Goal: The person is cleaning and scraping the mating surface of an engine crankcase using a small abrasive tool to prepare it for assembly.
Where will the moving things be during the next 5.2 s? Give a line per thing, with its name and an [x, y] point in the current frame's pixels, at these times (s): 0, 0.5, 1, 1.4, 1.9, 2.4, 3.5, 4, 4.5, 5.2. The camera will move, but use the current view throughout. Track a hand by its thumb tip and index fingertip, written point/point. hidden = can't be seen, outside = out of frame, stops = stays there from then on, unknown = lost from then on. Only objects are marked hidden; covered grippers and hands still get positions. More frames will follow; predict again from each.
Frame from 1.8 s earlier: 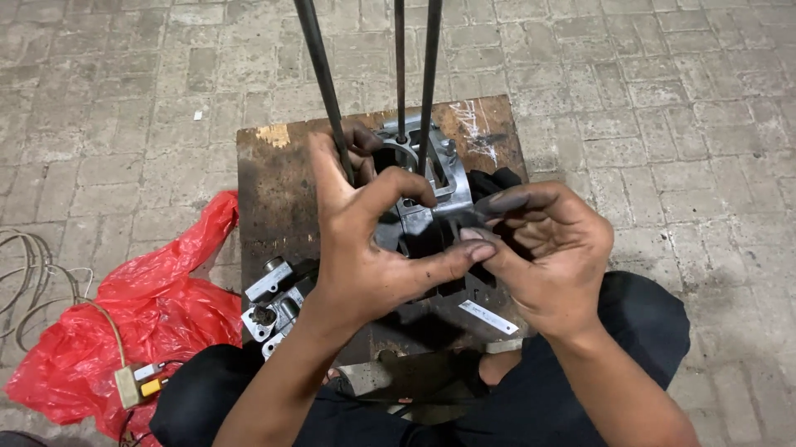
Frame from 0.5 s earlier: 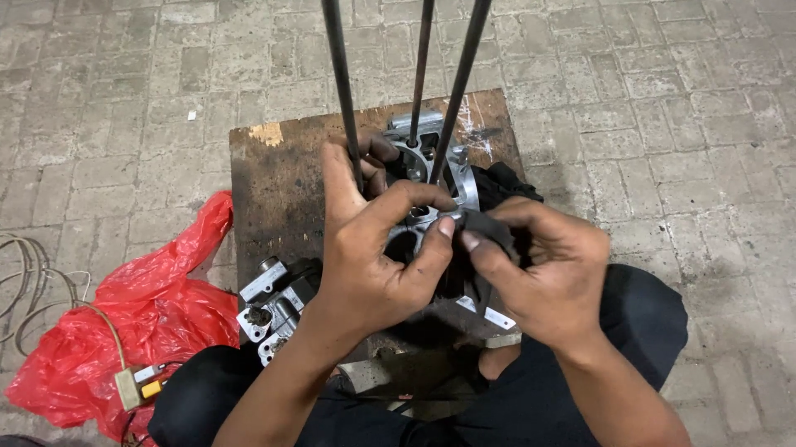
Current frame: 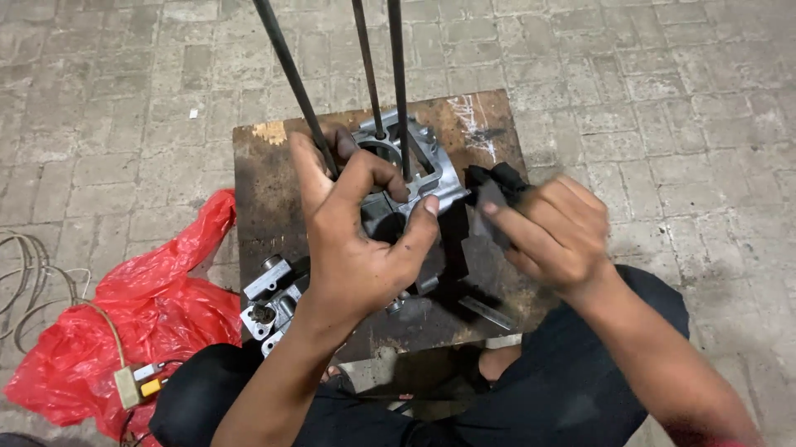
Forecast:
metal engine crankcase with four long studs: [400, 209] [401, 212] [409, 205] [415, 207] [418, 205] [420, 208] [417, 209] [416, 208] [421, 209] [425, 213]
folded dark sandpaper: [490, 205] [466, 195] [464, 198] [471, 201] [472, 218] [485, 220] [509, 223] [546, 212] [521, 204] [511, 201]
left hand: [430, 204]/[400, 202] [428, 214]/[396, 220] [432, 217]/[398, 222] [440, 219]/[406, 227] [432, 220]/[402, 229] [430, 220]/[402, 229] [432, 219]/[400, 227] [433, 215]/[395, 231] [435, 226]/[400, 237] [446, 240]/[409, 249]
right hand: [494, 230]/[488, 209] [463, 235]/[466, 221] [453, 225]/[468, 214] [449, 222]/[469, 228] [451, 253]/[465, 223] [449, 244]/[462, 234] [468, 228]/[467, 236] [505, 225]/[502, 215] [497, 234]/[499, 224] [489, 227]/[490, 221]

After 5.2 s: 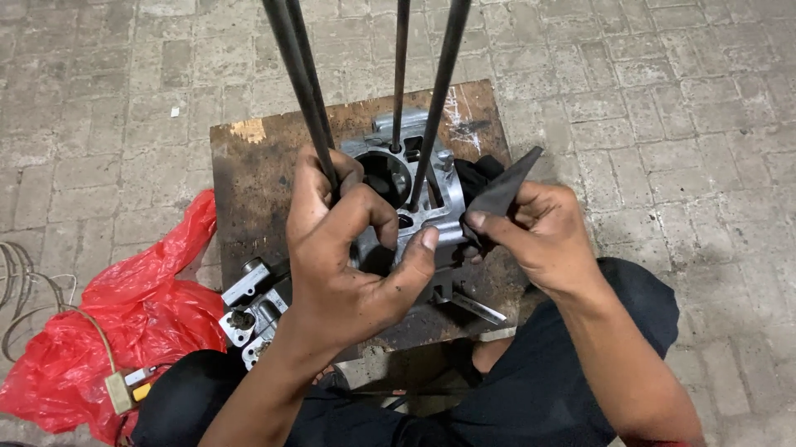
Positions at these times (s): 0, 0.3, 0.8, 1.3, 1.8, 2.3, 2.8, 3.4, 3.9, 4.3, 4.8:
folded dark sandpaper: [498, 196] [498, 208] [502, 211] [511, 213] [513, 215] [495, 208] [491, 204] [480, 208] [485, 214] [485, 221] [498, 227]
left hand: [426, 242]/[387, 253] [422, 242]/[392, 252] [423, 242]/[394, 255] [427, 243]/[394, 253] [419, 238]/[380, 249] [428, 247]/[388, 256] [428, 247]/[391, 256] [420, 239]/[381, 254] [420, 237]/[381, 255] [416, 234]/[384, 251] [405, 232]/[370, 240]
right hand: [476, 224]/[477, 217] [480, 247]/[480, 231] [485, 244]/[486, 231] [492, 245]/[488, 241] [497, 256]/[498, 238] [485, 247]/[481, 238] [481, 238]/[481, 231] [469, 240]/[464, 237] [479, 258]/[468, 244] [472, 257]/[473, 252] [483, 263]/[484, 252]

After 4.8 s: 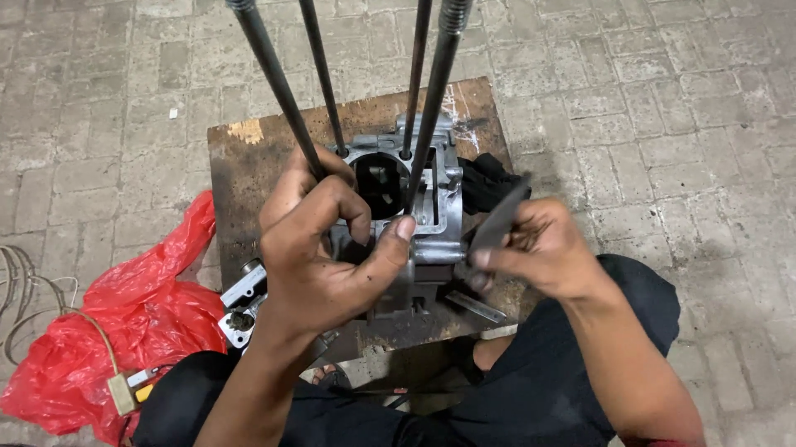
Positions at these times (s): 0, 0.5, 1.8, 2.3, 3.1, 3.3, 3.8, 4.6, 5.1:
folded dark sandpaper: [495, 226] [496, 225] [499, 215] [492, 209] [506, 242] [505, 254] [493, 268] [512, 252] [483, 210]
left hand: [400, 230]/[365, 239] [404, 230]/[364, 243] [407, 226]/[360, 245] [403, 231]/[363, 252] [403, 230]/[359, 250] [399, 228]/[355, 244] [402, 232]/[361, 250] [406, 231]/[362, 245] [397, 215]/[361, 220]
right hand: [480, 262]/[481, 251] [474, 263]/[475, 252] [472, 242]/[469, 229] [476, 243]/[468, 229] [476, 267]/[475, 258] [467, 274]/[476, 260] [463, 270]/[482, 257] [474, 272]/[482, 259] [468, 239]/[459, 230]

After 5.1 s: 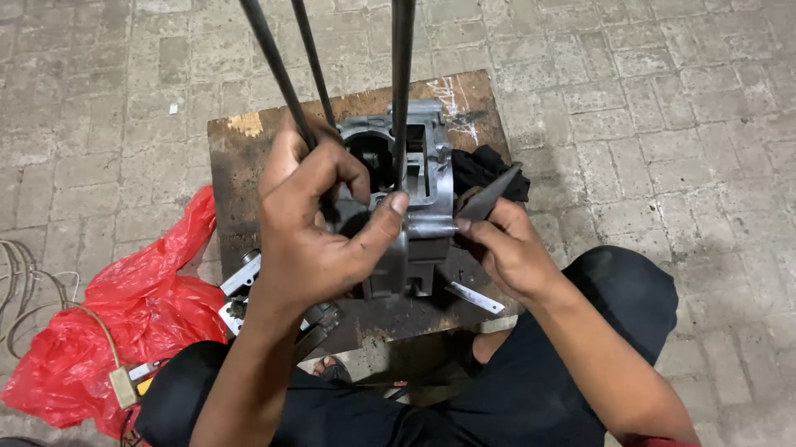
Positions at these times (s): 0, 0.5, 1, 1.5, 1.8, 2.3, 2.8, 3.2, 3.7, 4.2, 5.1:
metal engine crankcase with four long studs: [391, 209] [391, 198] [392, 192] [392, 234] stops
folded dark sandpaper: [484, 201] [491, 197] [477, 188] [484, 195] [487, 188] [480, 210] [489, 206] [519, 248] [527, 277] [517, 271] [500, 288]
left hand: [397, 202]/[362, 206] [410, 211]/[378, 180] [407, 202]/[379, 154] [394, 196]/[373, 137] [400, 203]/[375, 142] [402, 200]/[373, 147] [416, 206]/[381, 141] [430, 241]/[418, 191] [459, 285]/[467, 275] [455, 296]/[458, 281] [474, 296]/[474, 301]
right hand: [469, 230]/[460, 221] [459, 219]/[457, 211] [446, 207]/[452, 197] [452, 220]/[456, 202] [464, 216]/[461, 211] [456, 241]/[459, 218] [463, 240]/[470, 226] [467, 258]/[475, 242] [479, 298]/[489, 273] [483, 285]/[489, 277] [510, 283]/[490, 276]

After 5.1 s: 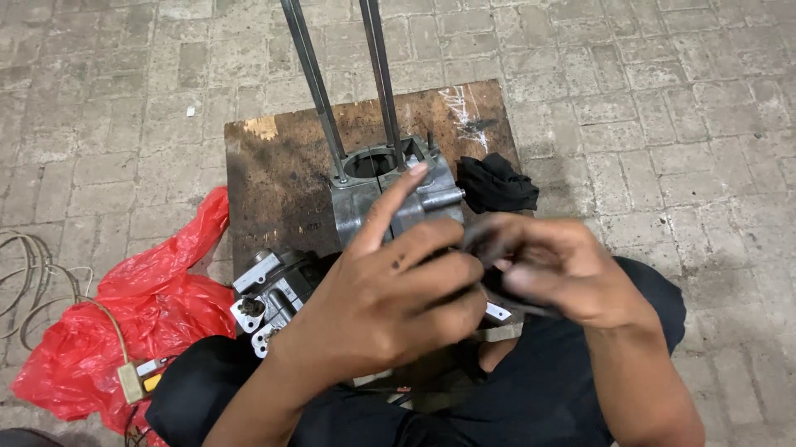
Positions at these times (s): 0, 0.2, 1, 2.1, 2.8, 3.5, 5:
folded dark sandpaper: [504, 286] [497, 283] [475, 221] [487, 217] [477, 227] [467, 240] [476, 228]
left hand: [478, 291]/[478, 295] [484, 295]/[455, 302] [428, 205]/[350, 104] [427, 212]/[385, 116] [429, 216]/[386, 115] [424, 213]/[381, 116] [425, 219]/[390, 131]
right hand: [514, 282]/[494, 275] [492, 296]/[489, 279] [461, 236]/[473, 232] [472, 229]/[496, 229] [463, 242]/[486, 244] [448, 253]/[480, 257] [462, 236]/[462, 245]

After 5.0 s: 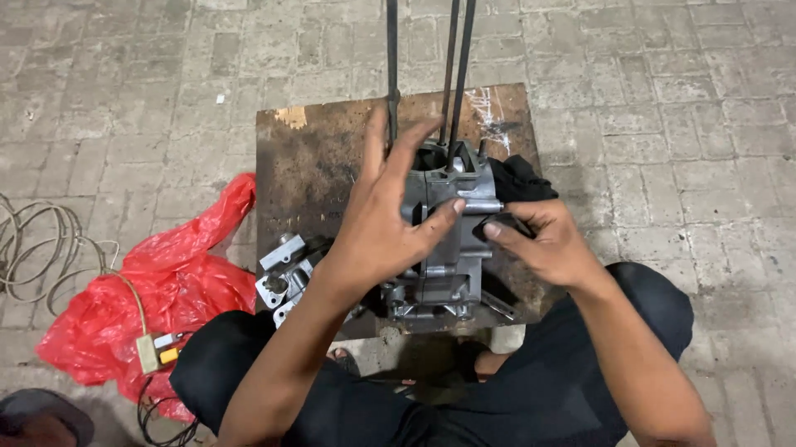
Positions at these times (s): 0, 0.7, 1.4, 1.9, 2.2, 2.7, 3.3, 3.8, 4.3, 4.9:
metal engine crankcase with four long studs: [438, 233] [442, 258] [451, 265] [449, 267] [449, 258] [440, 233] [418, 213] [417, 224] stops
folded dark sandpaper: [506, 225] [528, 223] [517, 228] [529, 201] [551, 172] [526, 179] [527, 162] [511, 212] [491, 235] [495, 222]
left hand: [463, 208]/[438, 120] [448, 208]/[456, 191] [470, 204]/[460, 181] [467, 218]/[452, 191] [461, 225]/[446, 191] [446, 254]/[432, 218] [423, 207]/[409, 167] stops
right hand: [491, 231]/[490, 240] [520, 225]/[517, 238] [503, 226]/[500, 238] [523, 194]/[513, 213] [563, 154]/[541, 179] [516, 182]/[518, 173] [521, 167]/[532, 175] [485, 215]/[494, 205] [473, 240]/[491, 236] [484, 225]/[500, 228]

